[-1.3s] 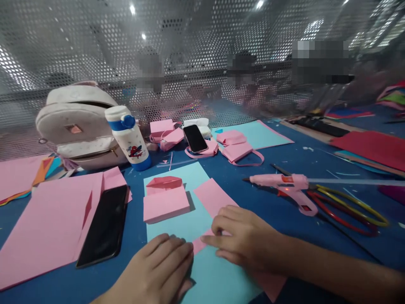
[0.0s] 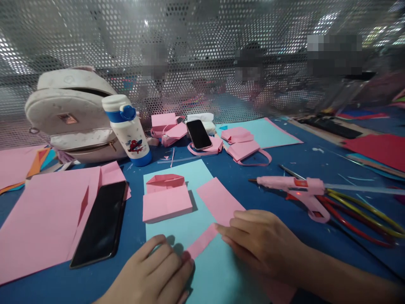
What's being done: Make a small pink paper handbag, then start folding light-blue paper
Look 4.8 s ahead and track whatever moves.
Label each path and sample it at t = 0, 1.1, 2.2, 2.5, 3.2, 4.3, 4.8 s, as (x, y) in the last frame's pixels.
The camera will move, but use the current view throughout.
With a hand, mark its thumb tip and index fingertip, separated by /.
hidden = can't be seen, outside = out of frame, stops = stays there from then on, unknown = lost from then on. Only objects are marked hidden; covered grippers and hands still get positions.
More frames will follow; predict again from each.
small pink paper strip: (202, 241) (199, 246) (198, 249) (207, 261) (204, 256) stops
pink hot glue gun: (297, 189) (297, 189) (297, 189) (298, 192) (241, 266) (203, 268) (202, 271)
left hand: (190, 279)/(194, 261) (184, 284)/(188, 269) (188, 294)/(190, 282) outside/(187, 294) outside/(193, 289) outside/(188, 270) outside/(186, 269)
right hand: (226, 232)/(221, 235) (224, 240)/(212, 230) (339, 229)/(333, 224) (303, 205)/(299, 197) (248, 288)/(250, 273) (210, 281)/(237, 273) (206, 281)/(245, 276)

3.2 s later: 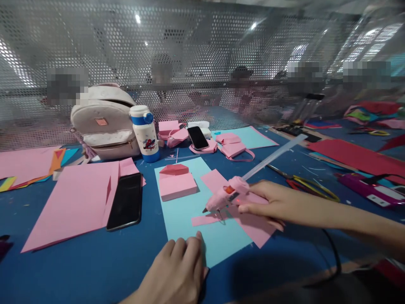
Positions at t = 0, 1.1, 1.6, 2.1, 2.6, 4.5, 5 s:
pink hot glue gun: (232, 194) (211, 201) (211, 202) (214, 201) (218, 200) (254, 198) (258, 196)
left hand: (201, 259)/(202, 237) (202, 258)/(197, 227) stops
right hand: (235, 207)/(238, 213) (215, 211)/(231, 214) (213, 210)/(236, 215) (218, 209)/(244, 214) (224, 210)/(239, 213) (257, 205)/(287, 219) (264, 206)/(291, 217)

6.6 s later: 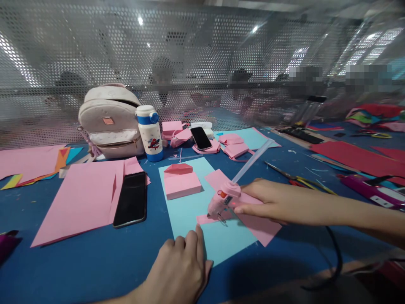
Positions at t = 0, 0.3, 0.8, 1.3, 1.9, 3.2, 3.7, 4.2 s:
pink hot glue gun: (227, 196) (221, 197) (216, 199) (231, 196) (252, 197) (256, 197) (267, 184) (277, 164)
right hand: (233, 206)/(261, 211) (229, 210)/(247, 212) (220, 211)/(248, 212) (237, 208)/(260, 212) (256, 205)/(286, 218) (257, 205)/(269, 219) (264, 197)/(282, 214) (271, 171)/(275, 179)

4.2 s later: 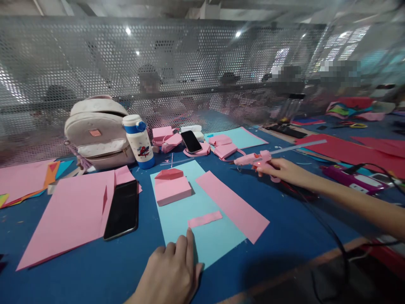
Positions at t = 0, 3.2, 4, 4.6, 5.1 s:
pink hot glue gun: (258, 161) (250, 163) stops
left hand: (194, 258)/(192, 233) (182, 242)/(191, 232) (189, 217)/(193, 216) (189, 218)/(196, 220) (190, 217)/(194, 219)
right hand: (254, 168)/(260, 176) (231, 215)/(231, 217) (232, 210)/(232, 212) (231, 210)/(231, 214) (228, 208)/(227, 211)

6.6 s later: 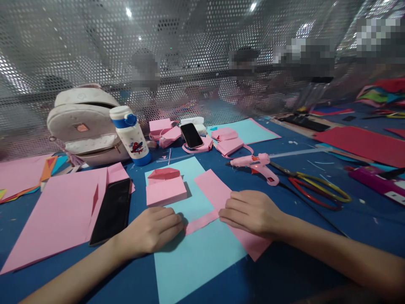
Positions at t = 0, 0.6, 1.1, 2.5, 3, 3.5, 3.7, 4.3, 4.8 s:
small pink paper strip: (202, 222) (203, 221) (202, 220) (189, 208) (168, 192) (167, 196) (168, 196) (168, 198) (168, 200)
pink paper handbag with open flap: (166, 187) (166, 187) (166, 187) (166, 187) (166, 188) (161, 192) stops
left hand: (180, 228)/(184, 227) (182, 230)/(186, 230) (182, 227)/(187, 225) (157, 189)/(160, 187) (156, 194)/(161, 188) (153, 198)/(154, 201) (154, 197)/(155, 200) stops
right hand: (223, 213)/(223, 215) (223, 214)/(224, 215) (223, 213)/(223, 214) (206, 187)/(211, 191) (190, 178)/(189, 183) (185, 185)/(184, 188) stops

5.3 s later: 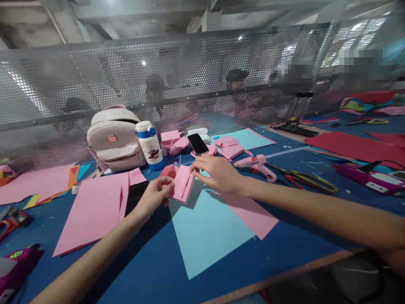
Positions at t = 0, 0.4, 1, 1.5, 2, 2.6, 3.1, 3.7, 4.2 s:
small pink paper strip: (186, 185) (195, 188) (204, 197) (202, 197) (200, 196) (201, 200) stops
pink paper handbag with open flap: (178, 182) (186, 185) (196, 190) stops
left hand: (180, 182)/(175, 186) (190, 190)/(184, 190) (190, 200)/(194, 196) (188, 199)/(194, 192) (192, 203)/(193, 190) (195, 202)/(197, 190) (198, 202)/(199, 194) (192, 202)/(195, 194) (187, 201)/(193, 190)
right hand: (194, 173)/(192, 174) (212, 194)/(201, 177) (213, 183)/(212, 180) (212, 184)/(211, 182) (214, 188)/(209, 177) (207, 199)/(205, 193) (202, 203)/(202, 196) (207, 199)/(207, 195) (210, 194)/(210, 193)

